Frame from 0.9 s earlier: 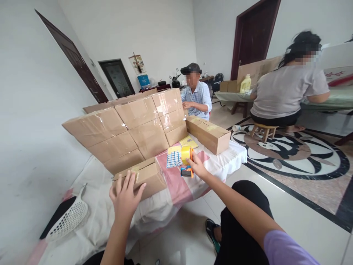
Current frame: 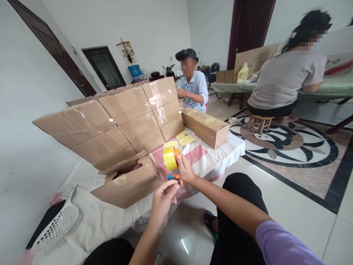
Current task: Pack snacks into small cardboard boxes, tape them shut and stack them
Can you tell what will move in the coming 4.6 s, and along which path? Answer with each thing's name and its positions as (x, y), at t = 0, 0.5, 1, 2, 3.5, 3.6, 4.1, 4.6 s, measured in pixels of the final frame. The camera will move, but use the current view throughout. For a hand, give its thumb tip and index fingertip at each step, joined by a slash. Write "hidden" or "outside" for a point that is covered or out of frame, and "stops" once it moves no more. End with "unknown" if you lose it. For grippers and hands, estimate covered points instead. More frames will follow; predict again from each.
tape dispenser with yellow tape roll: (172, 165) (181, 157) (165, 195) (173, 165) (186, 153) stops
left hand: (180, 185)/(179, 184) (193, 214)/(189, 206) (158, 201)/(149, 170) (180, 197)/(180, 200) (158, 197)/(161, 202) (159, 196)/(161, 201) (113, 173)/(110, 163) (135, 185)/(124, 167)
right hand: (179, 154)/(178, 162) (188, 149)/(185, 156) (168, 184)/(169, 192) (174, 158)/(173, 158) (157, 197)/(158, 198) (160, 195)/(159, 197) (163, 168)/(164, 173) (118, 166)/(120, 170)

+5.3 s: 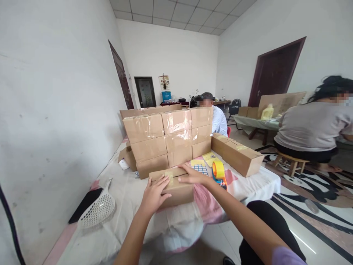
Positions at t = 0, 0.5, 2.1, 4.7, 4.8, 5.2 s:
small cardboard box: (172, 187) (199, 187) (245, 160) stops
small cardboard box with heavily taped flaps: (127, 157) (127, 157) hidden hidden (166, 187) (165, 189)
purple packet: hidden hidden hidden (116, 153) (111, 157) (173, 167)
left hand: (167, 192)/(171, 180) (172, 194)/(177, 189) unknown
right hand: (178, 179)/(177, 166) (225, 203)/(223, 174) (191, 187)/(186, 180) unknown

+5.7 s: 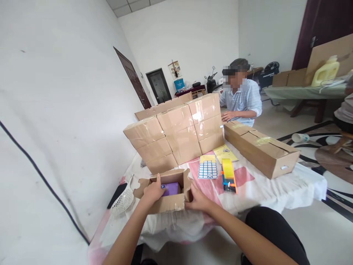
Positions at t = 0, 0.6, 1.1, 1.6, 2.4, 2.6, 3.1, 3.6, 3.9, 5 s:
tape dispenser with yellow tape roll: (228, 174) (228, 174) (228, 174) (228, 174) (222, 180) (213, 193) (220, 179) (238, 178) (247, 178) (235, 174)
purple packet: (170, 189) (152, 188) (152, 188) hidden hidden hidden hidden hidden hidden hidden
left hand: (165, 189)/(159, 176) (153, 212)/(152, 193) (149, 195)/(144, 185) (171, 197)/(165, 186) (189, 202)/(190, 196) (212, 206)/(213, 205) (219, 205)/(222, 211) (209, 210)/(214, 212) (199, 206)/(202, 203) (154, 206)/(154, 194)
right hand: (184, 207)/(183, 179) (182, 198)/(178, 186) (182, 181)/(183, 164) (194, 176)/(193, 163) (218, 174)/(218, 171) (217, 183)/(211, 185) (227, 169)/(222, 175) unknown

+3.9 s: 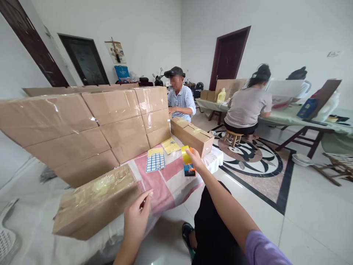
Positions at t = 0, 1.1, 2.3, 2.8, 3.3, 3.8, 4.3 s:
tape dispenser with yellow tape roll: (188, 160) (180, 161) stops
left hand: (148, 197)/(150, 193) (73, 226)/(74, 210) (110, 207)/(112, 193) (129, 204)/(133, 195) (142, 207)/(144, 201) (155, 209)/(157, 206) (154, 183)/(153, 179)
right hand: (187, 148)/(186, 153) (91, 215)/(98, 223) (151, 156)/(155, 151) (160, 167)/(161, 163) (160, 166)/(157, 165) (161, 166)/(158, 166) (158, 172)/(156, 174)

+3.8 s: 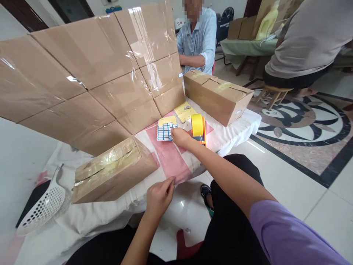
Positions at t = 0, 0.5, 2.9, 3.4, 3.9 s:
small cardboard box with heavily taped flaps: (113, 172) (113, 172) (130, 167) (317, 136) (242, 109)
left hand: (171, 181)/(173, 178) (168, 156)/(166, 151) unknown
right hand: (175, 136)/(172, 136) (171, 144)/(169, 147) (162, 181)/(169, 126) (322, 154)/outside (247, 123)/(273, 100)

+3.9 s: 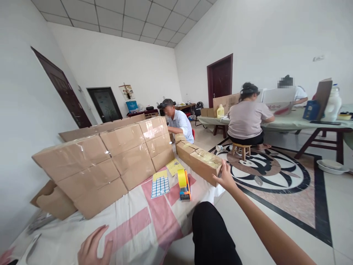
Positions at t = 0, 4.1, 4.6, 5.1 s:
small cardboard box: (54, 201) hidden (97, 229) (106, 223)
green and clear snack bag: hidden (10, 221) outside (68, 219)
left hand: (109, 238)/(108, 228) outside outside unknown

